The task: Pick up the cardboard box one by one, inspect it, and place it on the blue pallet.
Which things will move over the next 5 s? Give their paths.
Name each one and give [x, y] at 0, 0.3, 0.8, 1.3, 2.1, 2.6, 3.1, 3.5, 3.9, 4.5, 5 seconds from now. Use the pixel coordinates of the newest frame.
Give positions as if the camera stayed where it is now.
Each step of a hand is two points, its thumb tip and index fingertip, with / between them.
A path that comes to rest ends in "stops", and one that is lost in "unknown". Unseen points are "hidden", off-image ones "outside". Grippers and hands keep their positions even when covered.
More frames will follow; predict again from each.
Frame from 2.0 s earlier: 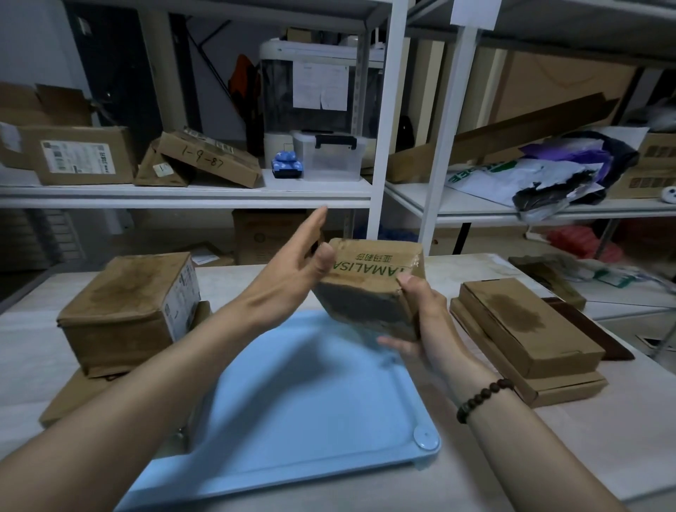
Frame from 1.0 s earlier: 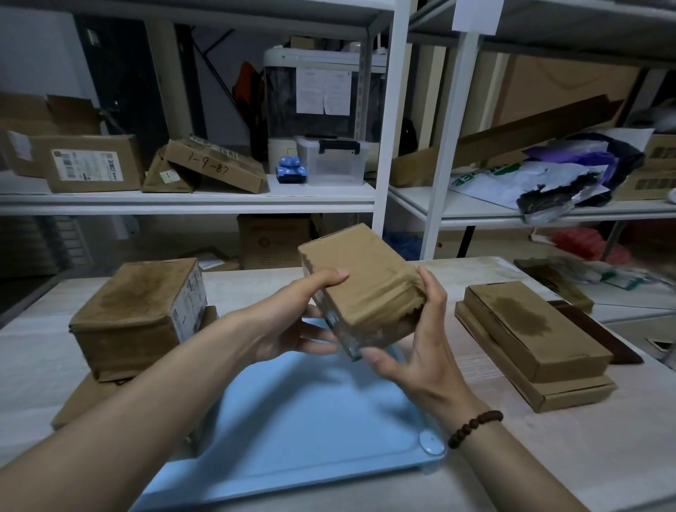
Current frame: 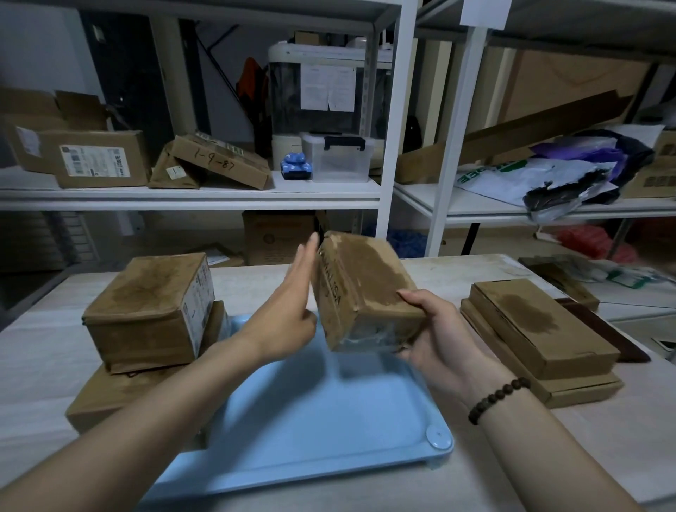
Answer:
stained cardboard box with green lettering: [364, 291] [365, 281] [367, 310] [365, 314] [352, 314] [364, 317] [369, 311] [338, 300] [271, 372] [264, 363] [264, 363]
left hand: [320, 309]/[322, 233] [339, 278]/[330, 266] [328, 350]/[333, 281] [336, 339]/[340, 279] [336, 327]/[338, 299] [325, 356]/[335, 282] [348, 330]/[347, 264] [318, 269]/[334, 288] [317, 288]/[303, 248] [437, 287]/[440, 274] [490, 325]/[471, 285]
right hand: [395, 296]/[378, 293] [390, 304]/[378, 284] [383, 354]/[380, 290] [387, 352]/[377, 291] [379, 340]/[370, 297] [379, 365]/[380, 293] [385, 361]/[379, 310] [365, 311]/[356, 302] [301, 340]/[301, 368] [453, 294]/[453, 296] [520, 347]/[573, 317]

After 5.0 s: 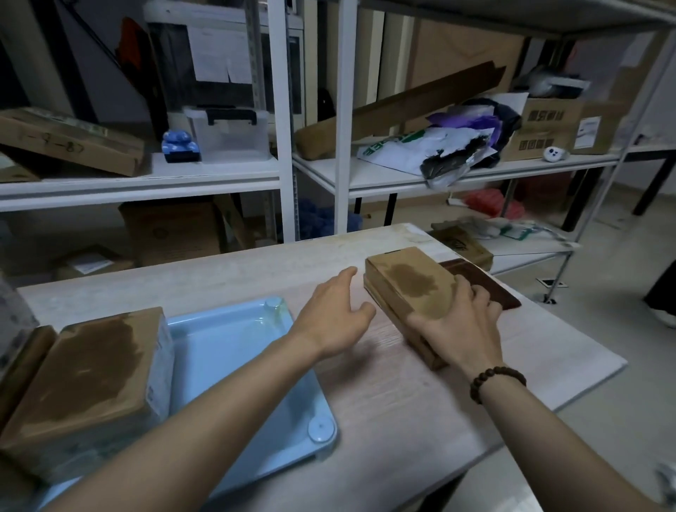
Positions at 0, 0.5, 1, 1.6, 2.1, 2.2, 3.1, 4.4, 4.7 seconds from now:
flat cardboard box with round stain: [423, 290] [306, 256] [265, 257] [221, 280] [237, 262] [242, 261] [214, 241] [227, 261] [233, 283]
left hand: [373, 301]/[356, 262] [289, 274]/[272, 243] [204, 315]/[209, 259] [200, 331]/[169, 235] [202, 293]/[185, 247] [197, 297]/[178, 247] [174, 277]/[158, 235] [185, 315]/[185, 269] [177, 298]/[172, 252]
right hand: [407, 317]/[453, 279] [345, 273]/[378, 241] [289, 303]/[287, 268] [288, 282]/[271, 240] [294, 278]/[279, 226] [305, 277]/[301, 223] [254, 271]/[262, 169] [243, 299]/[250, 251] [285, 251]/[248, 267]

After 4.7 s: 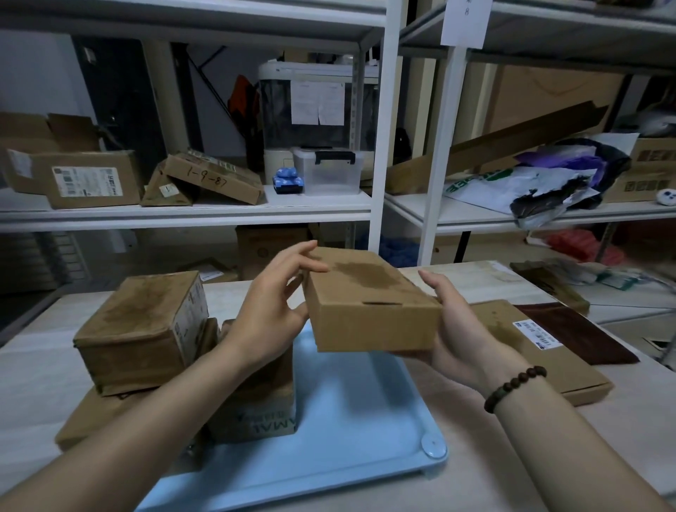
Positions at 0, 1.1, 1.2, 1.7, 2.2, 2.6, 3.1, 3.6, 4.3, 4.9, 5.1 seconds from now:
flat cardboard box with round stain: [370, 300] [395, 301] [392, 296] [346, 291] [358, 297] [354, 277] [344, 306] [350, 305] [355, 281] [333, 251] [357, 275]
left hand: [325, 307]/[331, 270] [336, 322]/[351, 269] [329, 317]/[343, 270] [319, 324]/[309, 246] [333, 339]/[338, 280] [312, 288]/[296, 250] [284, 267]/[287, 278] [290, 285]/[289, 297] [267, 266]/[279, 265] [316, 273]/[271, 207] [324, 305]/[353, 264]
right hand: [412, 277]/[376, 288] [368, 338]/[377, 322] [372, 334]/[383, 314] [393, 294]/[388, 255] [393, 304]/[379, 266] [407, 273]/[450, 229] [399, 272]/[391, 289] [399, 289]/[395, 301] [406, 305]/[416, 261] [391, 280]/[376, 294] [393, 250]/[350, 272]

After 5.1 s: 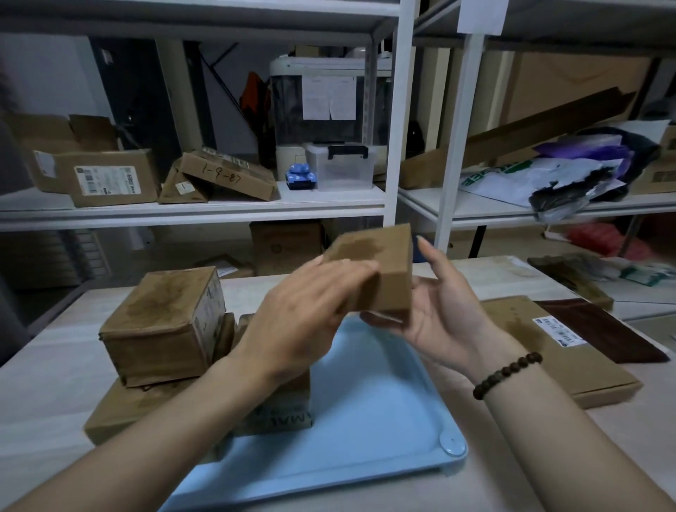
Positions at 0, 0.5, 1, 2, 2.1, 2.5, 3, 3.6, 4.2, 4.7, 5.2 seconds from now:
flat cardboard box with round stain: [372, 270] [380, 251] [385, 286] [294, 345] [266, 334] [261, 331] stops
long flat cardboard box with barcode label: [556, 348] [556, 348] [556, 348] [556, 348] [556, 348] [556, 348] [557, 345] [495, 323] [473, 334] [470, 334] [465, 308]
left hand: [341, 301]/[370, 259] [343, 261]/[320, 229] [336, 310]/[328, 274] [335, 271]/[316, 224] [357, 274]/[339, 228] [449, 284]/[433, 258] [494, 357]/[486, 323] [481, 322]/[452, 297] [430, 288]/[438, 290] [422, 282]/[426, 276] [433, 274]/[425, 258]
right hand: [410, 245]/[366, 267] [389, 308]/[379, 262] [393, 302]/[392, 269] [321, 324]/[316, 341] [316, 332]/[307, 347] [422, 327]/[425, 320] [533, 385]/[571, 340] [517, 318]/[525, 309] [488, 312]/[475, 324] [484, 313]/[473, 320] [473, 330]/[473, 306]

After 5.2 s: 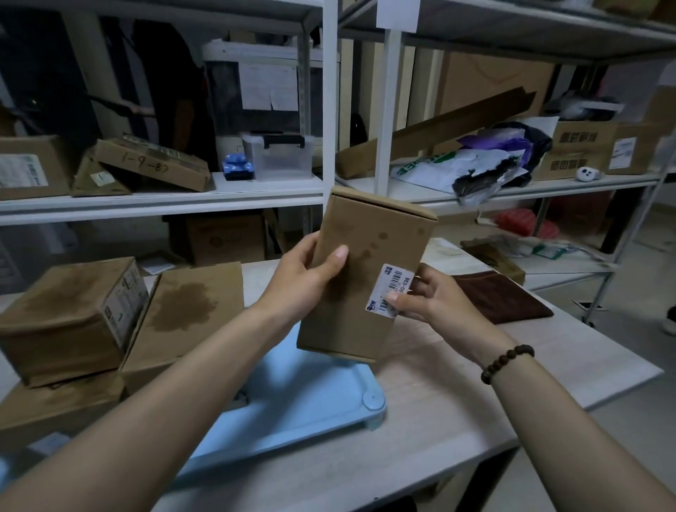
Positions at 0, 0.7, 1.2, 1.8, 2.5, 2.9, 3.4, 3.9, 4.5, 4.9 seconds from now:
long flat cardboard box with barcode label: [365, 274] [361, 272] [375, 262] [373, 262] [371, 259] [365, 265] [356, 239] [375, 248] [337, 249] [381, 264]
left hand: [346, 249]/[343, 236] [340, 282]/[334, 251] [324, 277]/[335, 253] [319, 276]/[330, 248] [339, 289]/[336, 222] [330, 278]/[354, 253] [324, 258]/[316, 219] [309, 266]/[320, 231] [315, 250]/[312, 226] [311, 280]/[315, 246]
right hand: [388, 299]/[389, 278] [380, 304]/[383, 271] [388, 289]/[390, 265] [385, 290]/[385, 267] [400, 279]/[402, 250] [414, 244]/[382, 261] [376, 291]/[376, 250] [390, 273]/[384, 259] [373, 277]/[357, 260] [370, 268]/[369, 257]

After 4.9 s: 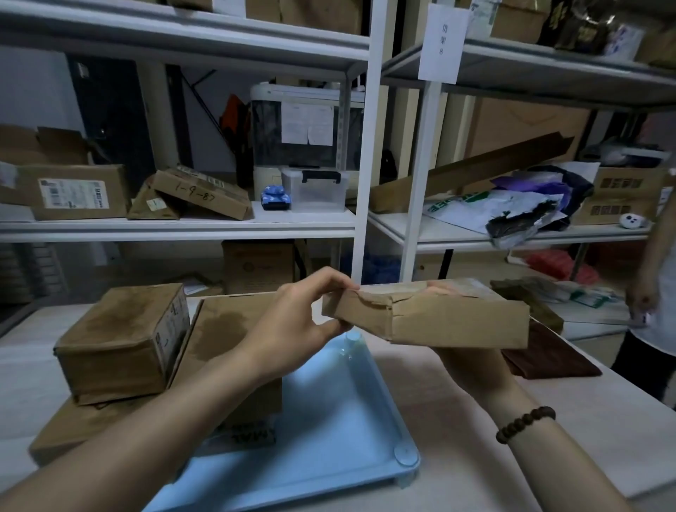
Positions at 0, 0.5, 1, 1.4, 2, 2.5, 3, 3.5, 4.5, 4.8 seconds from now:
long flat cardboard box with barcode label: [428, 315] [397, 289] [375, 294] [371, 306] [369, 300] [371, 266] [366, 281] [360, 245] [213, 351] [213, 351]
left hand: [351, 322]/[358, 288] [346, 291]/[371, 264] [370, 309]/[379, 289] [322, 236]/[324, 246] [345, 288]/[352, 292] [308, 250]/[332, 278] [334, 286]/[335, 259] [316, 295]/[320, 255] [303, 258]/[284, 202] [435, 322]/[437, 276]
right hand: [412, 314]/[409, 302] [389, 341]/[400, 324] [408, 298]/[391, 299] [426, 307]/[404, 300] [404, 304]/[381, 307] [392, 311]/[399, 274] [405, 283]/[383, 282] [387, 299]/[392, 260] [281, 313]/[284, 330] [407, 318]/[396, 327]

